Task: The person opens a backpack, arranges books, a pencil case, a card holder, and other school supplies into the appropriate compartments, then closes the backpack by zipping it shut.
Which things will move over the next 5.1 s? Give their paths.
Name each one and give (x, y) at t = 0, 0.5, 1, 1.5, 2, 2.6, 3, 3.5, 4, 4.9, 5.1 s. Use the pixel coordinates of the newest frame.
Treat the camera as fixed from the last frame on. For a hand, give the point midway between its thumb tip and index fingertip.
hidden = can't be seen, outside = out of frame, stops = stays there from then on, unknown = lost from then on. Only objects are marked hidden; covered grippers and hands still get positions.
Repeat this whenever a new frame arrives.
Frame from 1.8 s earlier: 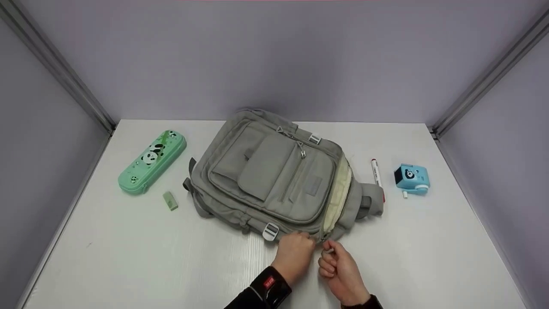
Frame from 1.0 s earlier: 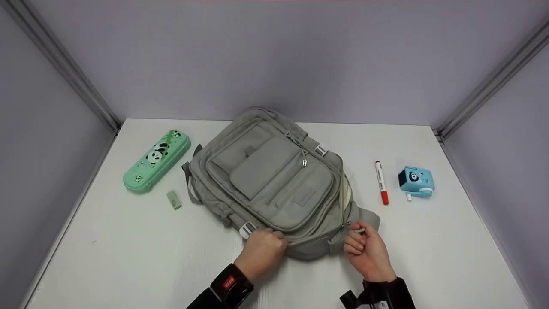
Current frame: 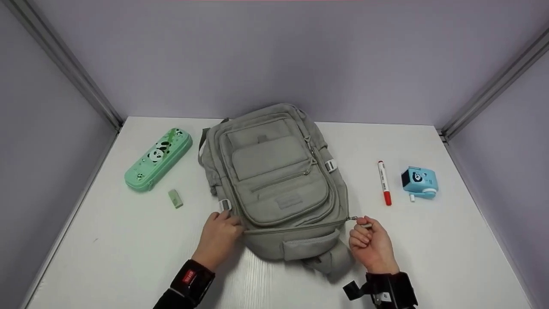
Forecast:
grey backpack: (274, 180) (277, 177) (276, 177) (275, 179) (274, 182) (272, 184) (272, 184) (271, 184) (272, 185) (283, 182) (286, 180)
left hand: (240, 230) (234, 228) (295, 237) (285, 241) (274, 249) (261, 256) (259, 255) (266, 254) (283, 257) (248, 228) (241, 221)
right hand: (364, 219) (357, 222) (351, 226) (350, 219) (352, 203) (344, 184) (338, 185) (336, 172) (335, 173) (346, 205) (343, 214)

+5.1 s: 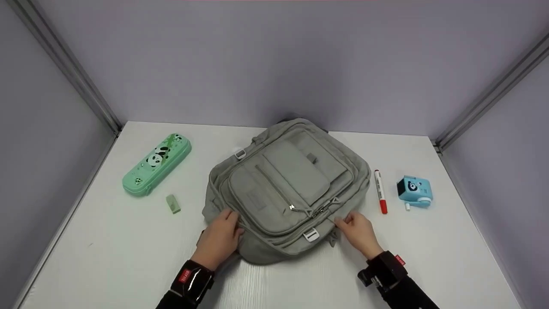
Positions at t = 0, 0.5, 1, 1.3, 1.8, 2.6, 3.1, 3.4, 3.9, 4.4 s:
left hand: (239, 228) (260, 251) (259, 251) (247, 235) (243, 222) (317, 223) (316, 220) (296, 222) (256, 221) (243, 216)
right hand: (340, 222) (363, 197) (368, 207) (364, 224) (355, 235) (334, 225) (330, 228) (330, 229) (330, 229) (306, 222)

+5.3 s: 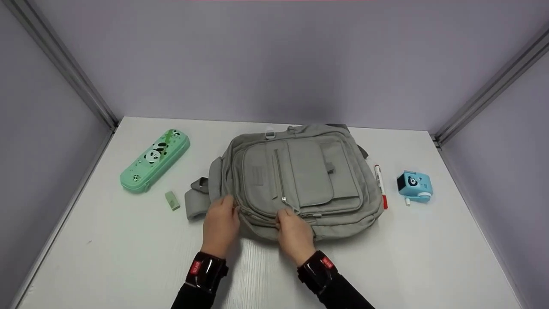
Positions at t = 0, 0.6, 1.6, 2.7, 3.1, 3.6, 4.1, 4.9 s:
left hand: (233, 208) (226, 193) (227, 212) (287, 236) (266, 233) (228, 214) (233, 176) (242, 151)
right hand: (278, 225) (293, 234) (307, 228) (303, 233) (303, 234) (306, 235) stops

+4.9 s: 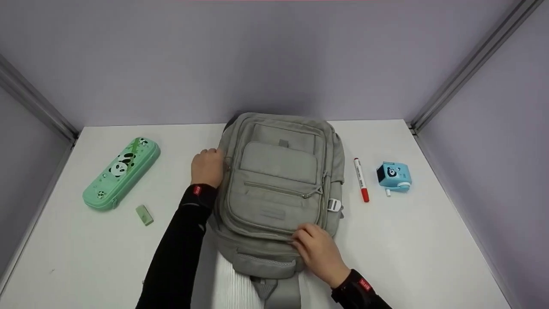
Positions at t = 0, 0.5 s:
left hand: (216, 156) (128, 174)
right hand: (291, 241) (298, 224)

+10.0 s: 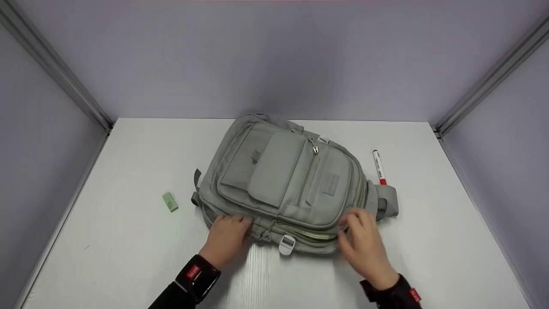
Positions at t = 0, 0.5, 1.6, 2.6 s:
right hand: (335, 231) (265, 242) (286, 239) (338, 241)

